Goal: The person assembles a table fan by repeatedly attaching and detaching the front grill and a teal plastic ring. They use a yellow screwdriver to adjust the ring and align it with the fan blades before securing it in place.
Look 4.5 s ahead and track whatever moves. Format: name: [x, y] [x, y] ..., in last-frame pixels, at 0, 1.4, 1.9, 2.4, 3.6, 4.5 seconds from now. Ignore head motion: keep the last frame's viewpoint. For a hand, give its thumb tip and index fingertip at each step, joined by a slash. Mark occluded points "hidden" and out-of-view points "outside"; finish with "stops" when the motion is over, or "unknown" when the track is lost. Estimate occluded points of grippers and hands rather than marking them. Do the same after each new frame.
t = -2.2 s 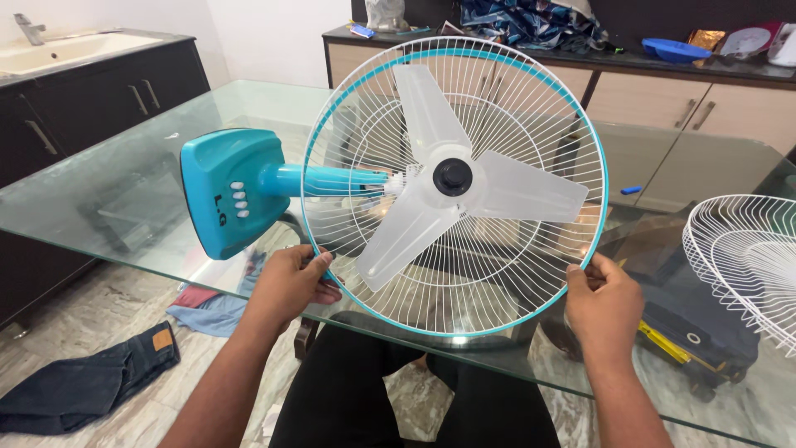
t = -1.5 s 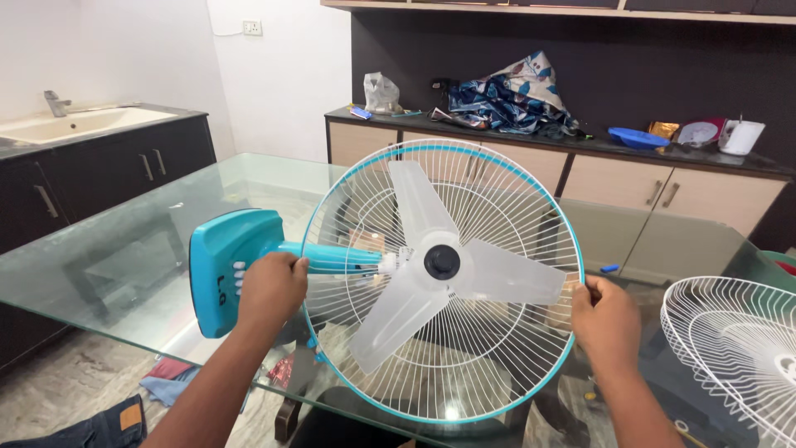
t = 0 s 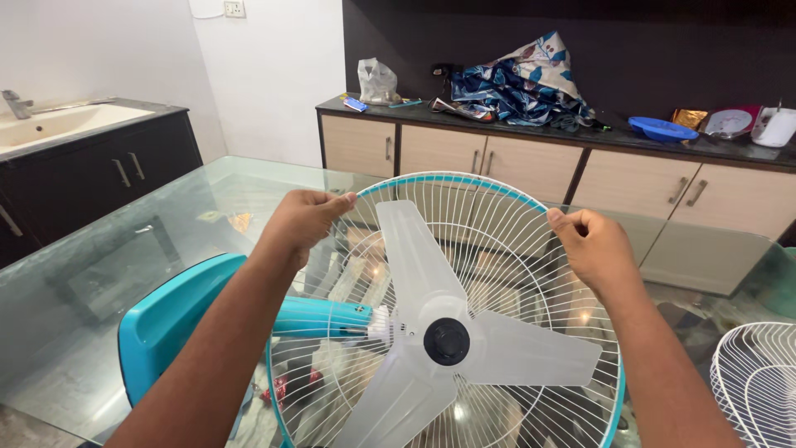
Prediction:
teal plastic ring: [445, 348] [446, 342] [459, 352] [458, 405] [445, 340] [448, 346]
left hand: [354, 196]/[350, 214] [373, 183]/[352, 215] [282, 301]/[290, 306] [289, 414]/[300, 418] [278, 286]/[271, 280] [279, 297]/[274, 292]
right hand: [551, 214]/[560, 234] [514, 189]/[523, 204] [597, 275]/[601, 268] [623, 385]/[619, 381] [612, 303]/[618, 290] [614, 307]/[621, 296]

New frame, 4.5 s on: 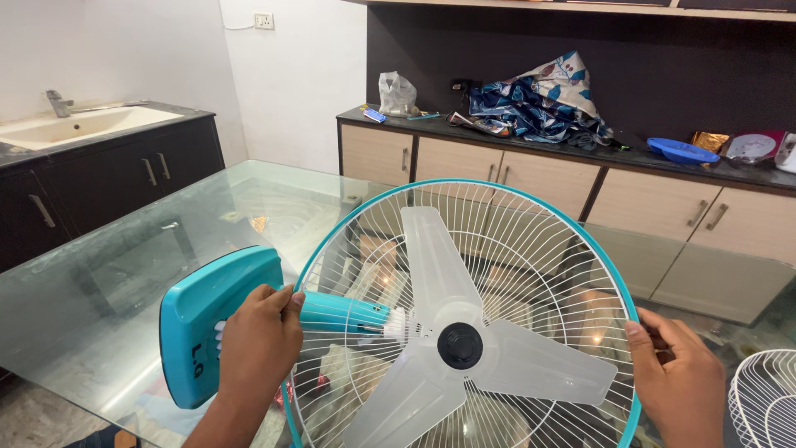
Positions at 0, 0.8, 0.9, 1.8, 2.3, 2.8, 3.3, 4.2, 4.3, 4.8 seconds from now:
teal plastic ring: [460, 351] [466, 349] [467, 349] [459, 342] [463, 328] [463, 321] [462, 324] [469, 340] [470, 350] [289, 442]
left hand: [299, 293]/[294, 288] [303, 299]/[300, 294] [302, 300]/[300, 294] [290, 349]/[289, 345] [305, 406]/[302, 423] [322, 425]/[323, 410] outside/[318, 393] outside outside/[332, 445] [44, 397]/[113, 398]
right hand: [630, 322]/[637, 312] [633, 328]/[639, 316] [634, 328]/[640, 316] [635, 391]/[644, 375] outside/[635, 429] outside outside outside outside outside

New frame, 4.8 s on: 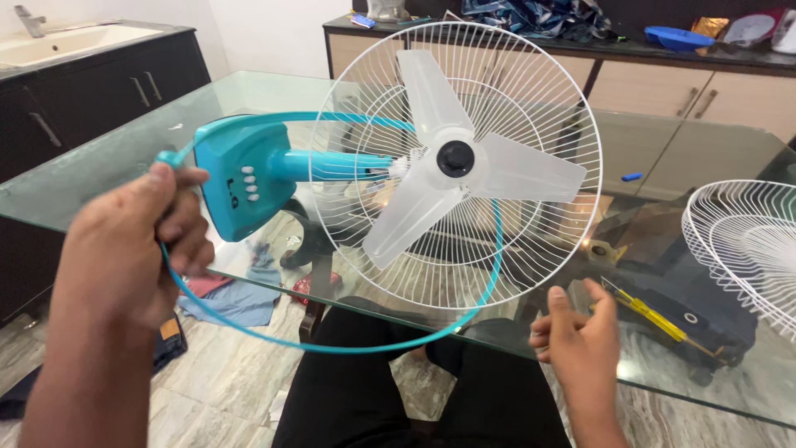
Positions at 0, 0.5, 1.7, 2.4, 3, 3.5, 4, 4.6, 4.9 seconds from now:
teal plastic ring: [332, 230] [456, 184] [508, 353] [488, 371] [486, 377] [482, 377] [482, 375] [487, 378] [490, 379]
yellow screwdriver: [648, 312] [648, 312] [646, 322] [568, 340] [547, 337] [540, 335] [539, 330] [541, 333] [549, 339]
left hand: [157, 172]/[200, 189] [379, 115]/[393, 131] [458, 274]/[471, 251] [448, 307]/[461, 287] [443, 311]/[458, 288] [442, 309]/[455, 288] [440, 311]/[455, 288] [447, 316]/[460, 298] [446, 315]/[462, 293]
right hand: [555, 294]/[582, 288] [620, 321]/[628, 323] [650, 334]/[664, 325] [575, 365]/[584, 330] [537, 349]/[550, 335] [532, 352]/[543, 324] [534, 349]/[544, 315] [543, 333]/[543, 325] [537, 358]/[530, 324]

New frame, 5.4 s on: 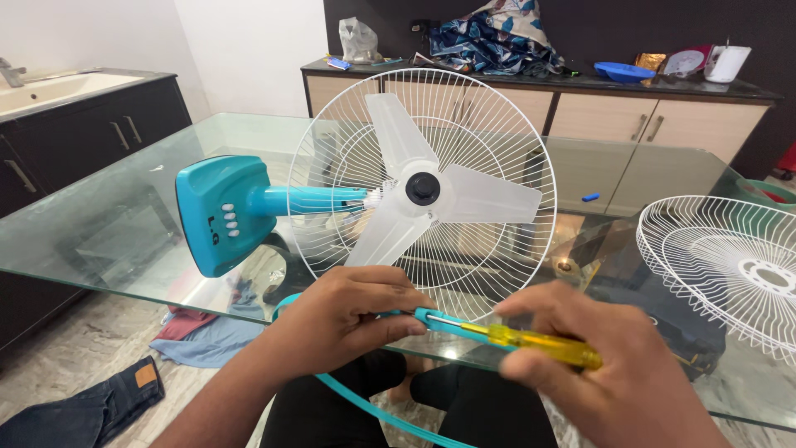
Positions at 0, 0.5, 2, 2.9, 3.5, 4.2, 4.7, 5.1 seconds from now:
teal plastic ring: [450, 382] [437, 380] [442, 383] [490, 255] [440, 241] [425, 209] stops
yellow screwdriver: [516, 339] [518, 323] [524, 333] [621, 313] hidden hidden hidden hidden
left hand: [419, 334]/[433, 309] [429, 338]/[439, 311] [437, 342]/[441, 321] [304, 163]/[327, 171] [303, 196]/[306, 208] [296, 145]/[291, 145] [294, 148]/[292, 149] [296, 151]/[295, 151]
right hand: [520, 333]/[514, 324] [534, 324]/[523, 314] [506, 340]/[505, 322] [621, 309]/[639, 305] [585, 190]/[593, 182] [545, 141]/[547, 128] [543, 144]/[545, 133] [544, 146]/[545, 135]

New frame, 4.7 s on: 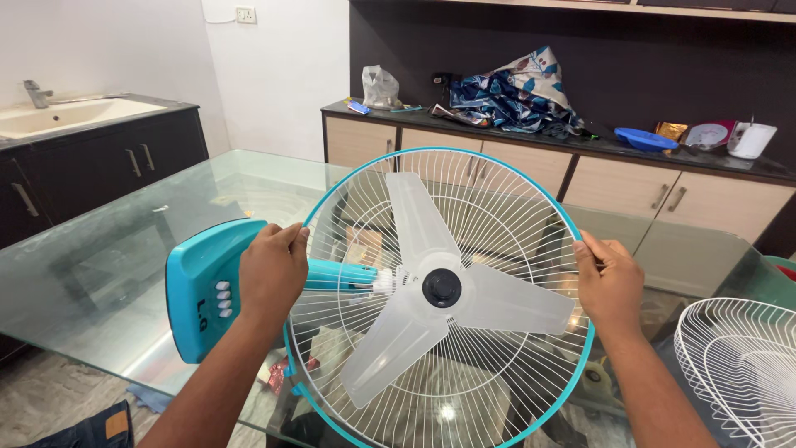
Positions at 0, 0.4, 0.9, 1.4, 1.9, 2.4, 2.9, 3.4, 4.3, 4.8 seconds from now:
teal plastic ring: [439, 304] [441, 304] [440, 304] [439, 300] [441, 289] [447, 280] [445, 279] [446, 288] stops
left hand: [304, 229]/[302, 227] [305, 233]/[304, 230] [296, 258]/[294, 255] [293, 268]/[288, 262] [294, 326]/[291, 321] [323, 372]/[312, 343] [351, 405]/[285, 348] [363, 417]/[315, 378] [296, 318]/[288, 317] [292, 275]/[288, 282]
right hand: [576, 244]/[578, 231] [577, 246]/[578, 233] [585, 268]/[585, 251] [584, 271]/[584, 258] [581, 352]/[590, 333] [538, 415]/[584, 372] [501, 426]/[586, 406] [502, 432]/[585, 416] [539, 403]/[568, 396] [583, 352]/[591, 349]

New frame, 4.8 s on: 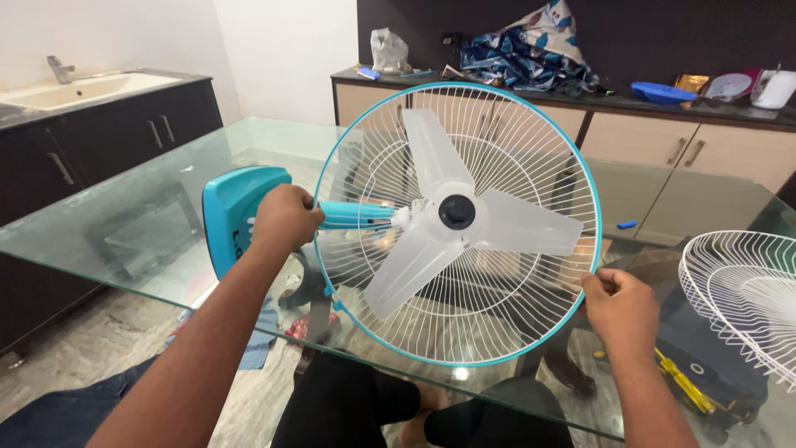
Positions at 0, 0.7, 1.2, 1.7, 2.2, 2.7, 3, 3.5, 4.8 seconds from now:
teal table fan with white blades and rear grill: [428, 215] [434, 173] [461, 143] [463, 172] [442, 191] [449, 196] [464, 182] [459, 148] [449, 138]
teal plastic ring: [458, 224] [478, 173] [529, 52] [510, 65] [474, 100] [479, 128] [490, 124] [473, 123] [463, 120]
left hand: [316, 213]/[314, 220] [334, 219]/[338, 230] [424, 251]/[426, 253] [439, 264]/[439, 259] [291, 169]/[282, 147] [279, 147]/[297, 156] [288, 143]/[296, 152] [293, 136]/[300, 158] [295, 148]/[305, 159]
right hand: [586, 276]/[594, 276] [631, 132]/[638, 147] unknown

